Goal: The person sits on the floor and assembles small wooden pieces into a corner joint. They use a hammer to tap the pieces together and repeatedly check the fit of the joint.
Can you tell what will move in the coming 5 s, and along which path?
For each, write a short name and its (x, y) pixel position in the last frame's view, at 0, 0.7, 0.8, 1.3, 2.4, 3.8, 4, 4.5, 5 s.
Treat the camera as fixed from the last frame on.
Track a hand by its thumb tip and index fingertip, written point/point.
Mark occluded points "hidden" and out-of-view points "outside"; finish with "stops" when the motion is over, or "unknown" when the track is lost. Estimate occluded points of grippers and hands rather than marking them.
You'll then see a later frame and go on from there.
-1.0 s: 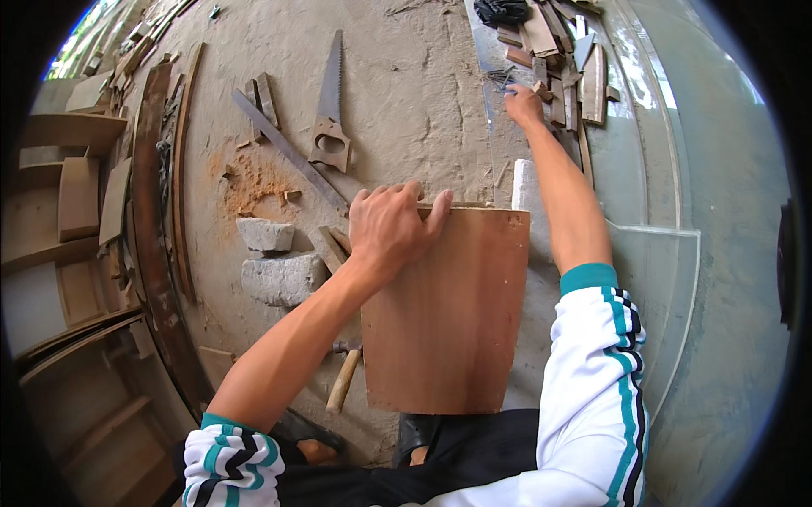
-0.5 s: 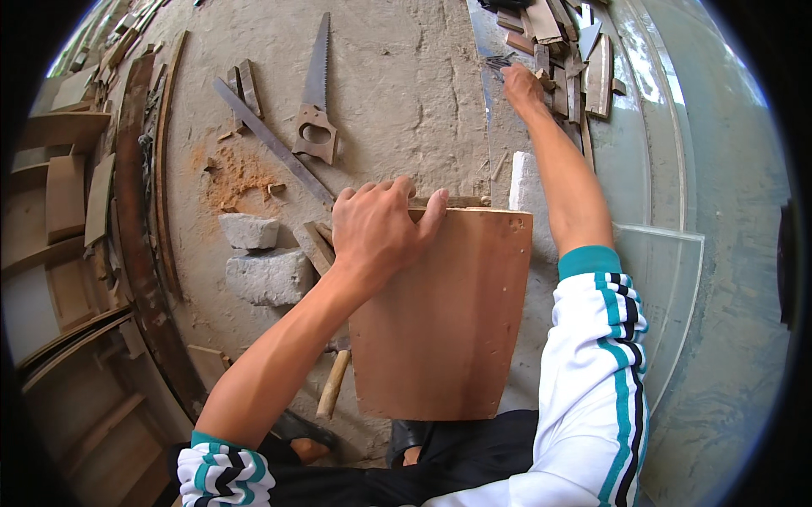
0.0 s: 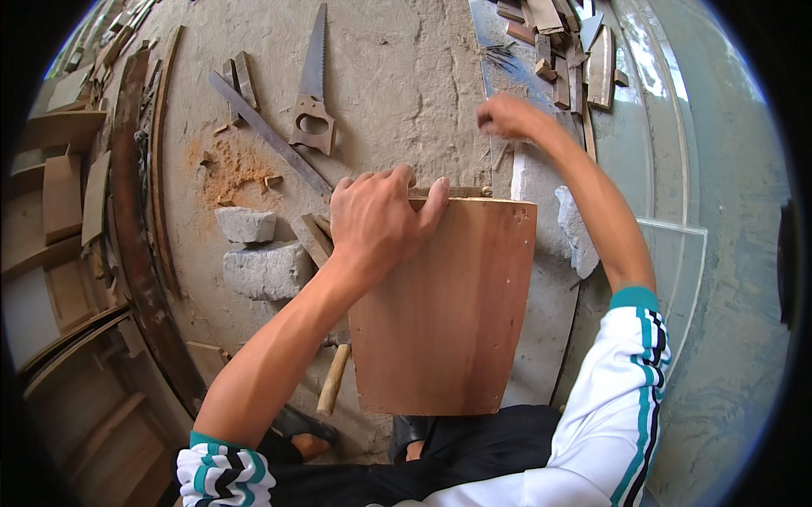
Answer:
wooden box with plywood panel: (440, 305) (438, 309) (437, 308) (431, 327) (405, 340) stops
small metal nail: hidden hidden hidden (465, 118) (128, 338) hidden hidden hidden hidden
wooden corner joint piece: hidden (315, 333) (315, 333) (315, 333) (315, 333) (315, 333) (280, 326) stops
left hand: (440, 187)/(406, 193) (443, 182)/(406, 190) (446, 181)/(406, 187) (440, 175)/(416, 163) (129, 349)/(141, 329) (265, 357)/(246, 325) (278, 353)/(261, 324) (285, 345)/(274, 328) (283, 342)/(274, 332)
right hand: (491, 123)/(489, 121) (483, 141)/(486, 140) (487, 139)/(489, 139) (478, 128)/(482, 115) (120, 352)/(126, 332) (277, 333)/(281, 327) (285, 335)/(289, 331) (280, 340)/(285, 333) (279, 341)/(283, 333)

